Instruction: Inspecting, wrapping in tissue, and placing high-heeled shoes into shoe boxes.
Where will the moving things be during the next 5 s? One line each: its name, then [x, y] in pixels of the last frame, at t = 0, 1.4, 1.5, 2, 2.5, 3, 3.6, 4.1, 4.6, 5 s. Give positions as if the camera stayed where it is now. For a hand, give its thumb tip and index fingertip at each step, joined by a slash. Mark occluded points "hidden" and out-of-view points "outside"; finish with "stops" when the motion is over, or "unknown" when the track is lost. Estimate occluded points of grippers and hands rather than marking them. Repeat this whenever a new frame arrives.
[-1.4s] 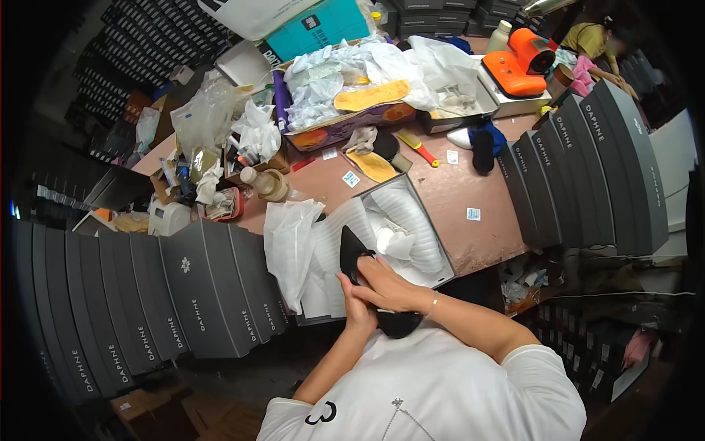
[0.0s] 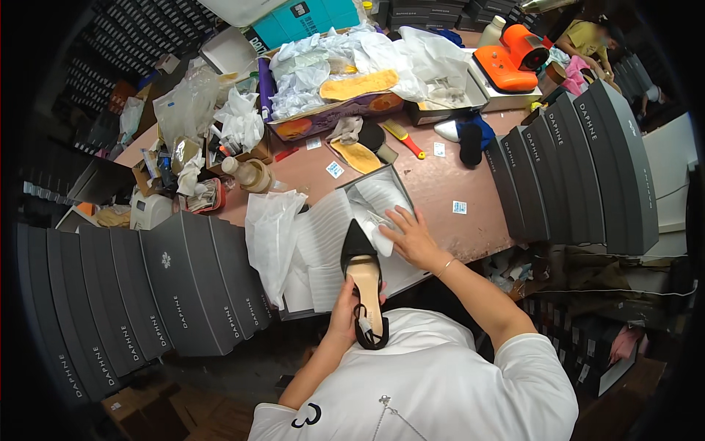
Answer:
black pointed high-heeled shoe: [362, 281] [348, 283] [342, 285] [355, 273] [338, 281] [351, 285] [338, 271] [354, 276] [301, 239] [296, 244]
white ribbed foam sheet: [328, 245] [328, 245] [328, 245] [328, 245] [328, 245] [328, 245] [328, 245] [328, 245] [345, 244] [347, 245]
white shoe toe insert: [381, 239] [343, 261] [336, 268] [352, 256] [336, 261] [336, 257] [336, 252] hidden hidden hidden
translucent white shoe stuffing: hidden hidden hidden [376, 231] [384, 249] [346, 268] [359, 252] [355, 251] [296, 226] [295, 232]
left hand: [348, 276]/[370, 273] [333, 274]/[351, 267] [333, 277]/[348, 273] [349, 265]/[364, 266] [337, 265]/[355, 266] [347, 269]/[352, 266] [319, 257]/[352, 253] [343, 258]/[371, 262] [298, 240]/[282, 228] [451, 270]/[442, 244]
right hand: [395, 243]/[383, 227] [345, 276]/[343, 262] [352, 276]/[354, 264] [400, 265]/[395, 258] [393, 255]/[389, 246] [346, 258]/[331, 221] [361, 264]/[363, 247] [357, 258]/[358, 230] [404, 236]/[404, 208] [444, 210]/[440, 196]

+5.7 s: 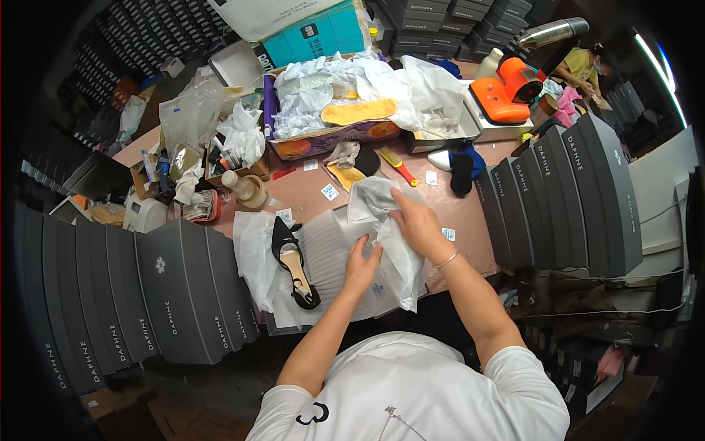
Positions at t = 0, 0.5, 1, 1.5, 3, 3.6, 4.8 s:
black pointed high-heeled shoe: [388, 226] [335, 251] [340, 262] [344, 247] [350, 284] [335, 276] [350, 309]
white tissue shoe bag: [391, 237] [338, 257] [343, 267] [369, 261] [368, 239] stops
white shoe toe insert: hidden hidden hidden hidden [345, 270] [332, 263] [367, 234]
left hand: [379, 247]/[363, 233] [336, 250]/[350, 244] [321, 250]/[345, 246] [304, 228]/[322, 217] [320, 271]/[360, 284] [303, 267]/[337, 267] [319, 258]/[328, 257]
right hand: [394, 211]/[395, 191] [383, 259]/[386, 250] [369, 298]/[365, 291] [386, 299]/[389, 242] [349, 285]/[348, 265] [368, 252]/[366, 248] [317, 298]/[334, 297]

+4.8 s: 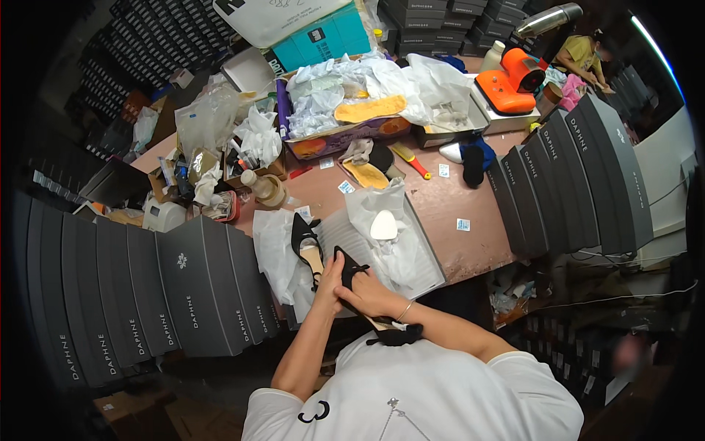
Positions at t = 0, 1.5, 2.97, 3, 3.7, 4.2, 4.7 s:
black pointed high-heeled shoe: [310, 250] [310, 250] [310, 250] [310, 250] [307, 260] [359, 263] [401, 275]
black pointed high-heeled shoe: [369, 300] [364, 286] [371, 283] [371, 283] [261, 289] [302, 290] [372, 286]
white shoe toe insert: [383, 226] [358, 274] hidden hidden hidden hidden hidden
translucent white shoe stuffing: hidden [386, 224] [364, 265] [366, 266] hidden hidden hidden
left hand: [338, 251]/[346, 250] [358, 283]/[369, 283] [351, 271]/[378, 276] [352, 271]/[379, 275] [286, 313]/[281, 303] [280, 287]/[305, 277] [360, 264]/[381, 265]
right hand: [337, 290]/[354, 290] [391, 231]/[385, 226] [372, 272]/[369, 254] [371, 271]/[368, 246] [333, 300]/[328, 276] [355, 194]/[341, 219] [396, 216]/[388, 228]

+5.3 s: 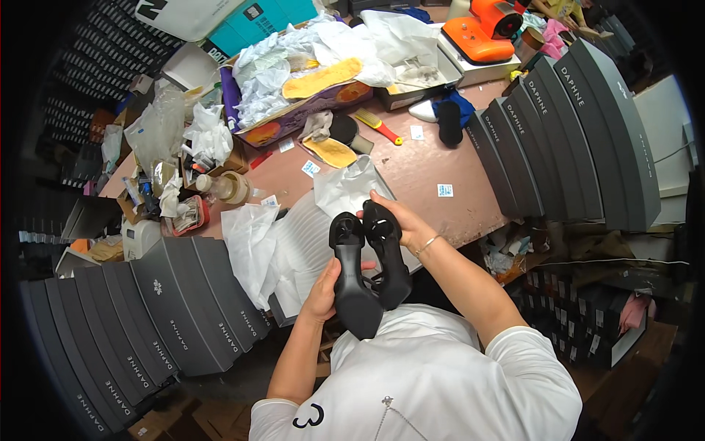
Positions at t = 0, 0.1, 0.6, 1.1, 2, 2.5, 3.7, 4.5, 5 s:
black pointed high-heeled shoe: [388, 254] [387, 252] [406, 247] [429, 179] stops
black pointed high-heeled shoe: [352, 273] [348, 275] [348, 269] [377, 257] [462, 201] [423, 255] [372, 219] [369, 227] [354, 232]
white tissue shoe bag: [347, 191] [347, 191] [347, 191] [347, 191] [332, 99] [402, 198] [368, 219] [373, 229] [354, 232]
white ribbed foam sheet: [305, 245] [305, 245] [305, 245] [305, 245] [305, 245] [305, 245] [305, 245] [305, 245] [324, 268]
left hand: [335, 257]/[358, 251] [331, 266]/[355, 255] [337, 281]/[357, 259] [367, 293]/[368, 275] [295, 116]/[285, 127] [380, 258]/[389, 220] [391, 277]/[375, 249] [400, 318]/[402, 296] [369, 310]/[363, 292]
right hand: [373, 190]/[366, 206] [376, 189]/[366, 211] [401, 186]/[386, 200] [420, 212]/[410, 202] [506, 234]/[483, 220] [468, 263]/[436, 257] [454, 234]/[405, 209] [368, 234]/[359, 225] [372, 259]/[371, 243]

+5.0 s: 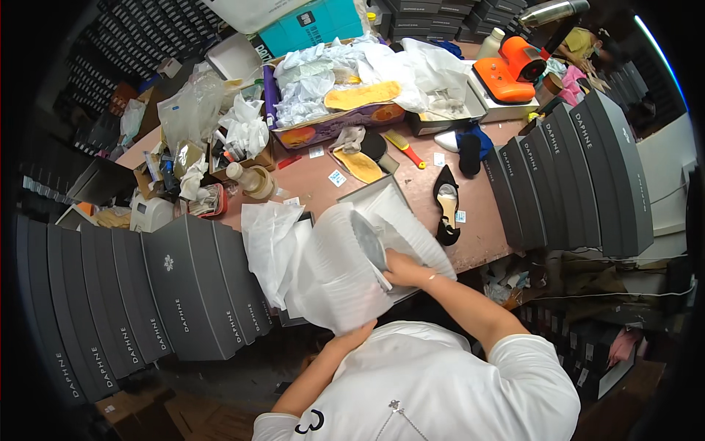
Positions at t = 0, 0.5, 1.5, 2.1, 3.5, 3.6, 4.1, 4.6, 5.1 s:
black pointed high-heeled shoe: [446, 205] [446, 205] [381, 274] [364, 274] [377, 263] [376, 272] [383, 280] [347, 220] [348, 240]
white tissue shoe bag: [271, 245] [271, 245] [304, 231] [306, 274] [330, 254] [330, 252] [330, 251] [349, 236] [356, 256]
white ribbed foam sheet: [339, 273] [388, 227] stops
left hand: [375, 321]/[372, 303] [403, 259]/[398, 246] [300, 239]/[286, 214] [308, 296]/[307, 276] [296, 272]/[295, 257] [305, 264]/[306, 248] [325, 264]/[325, 247] [375, 314]/[378, 300] [292, 305]/[287, 280]
right hand: [383, 272]/[384, 257] [472, 210]/[473, 187] [448, 263]/[408, 274] [405, 252]/[379, 265] [432, 249]/[398, 256] [430, 258]/[405, 262] [432, 264]/[410, 268] [364, 283]/[358, 267] [345, 302]/[334, 275]

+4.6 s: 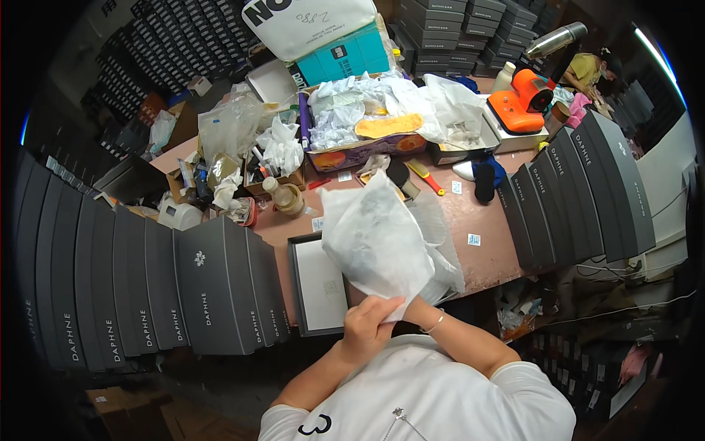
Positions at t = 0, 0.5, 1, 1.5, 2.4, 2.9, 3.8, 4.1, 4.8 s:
black pointed high-heeled shoe: [372, 234] [372, 254] [369, 273] [395, 257] hidden hidden hidden hidden hidden
white tissue shoe bag: [377, 243] [379, 265] [368, 277] [395, 252] [386, 247] hidden hidden hidden hidden
white ribbed foam sheet: [436, 243] [436, 243] [436, 243] [436, 243] [406, 255] hidden hidden hidden hidden
gray shoe box base: [413, 251] [413, 251] [413, 251] [413, 251] [413, 251] [391, 264] [631, 177] [629, 187] [615, 162]
gray DAPHNE shoe box lid: [319, 283] [319, 283] [319, 283] [319, 283] [335, 258] [393, 261] [629, 160] [637, 163] [629, 144]
left hand: [396, 314]/[400, 299] [318, 304]/[313, 285] [333, 278]/[323, 247] [415, 264]/[401, 254] [349, 295]/[347, 289] [377, 279]/[366, 267] [613, 174]/[610, 168] [633, 200]/[611, 171] [561, 241]/[543, 211]
right hand: [385, 291]/[380, 276] [366, 310]/[357, 284] [401, 321]/[403, 274] [407, 290]/[416, 264] [415, 278]/[415, 258] [412, 252]/[418, 250] [657, 278]/[678, 229] [683, 225]/[667, 195] [602, 243]/[605, 234]

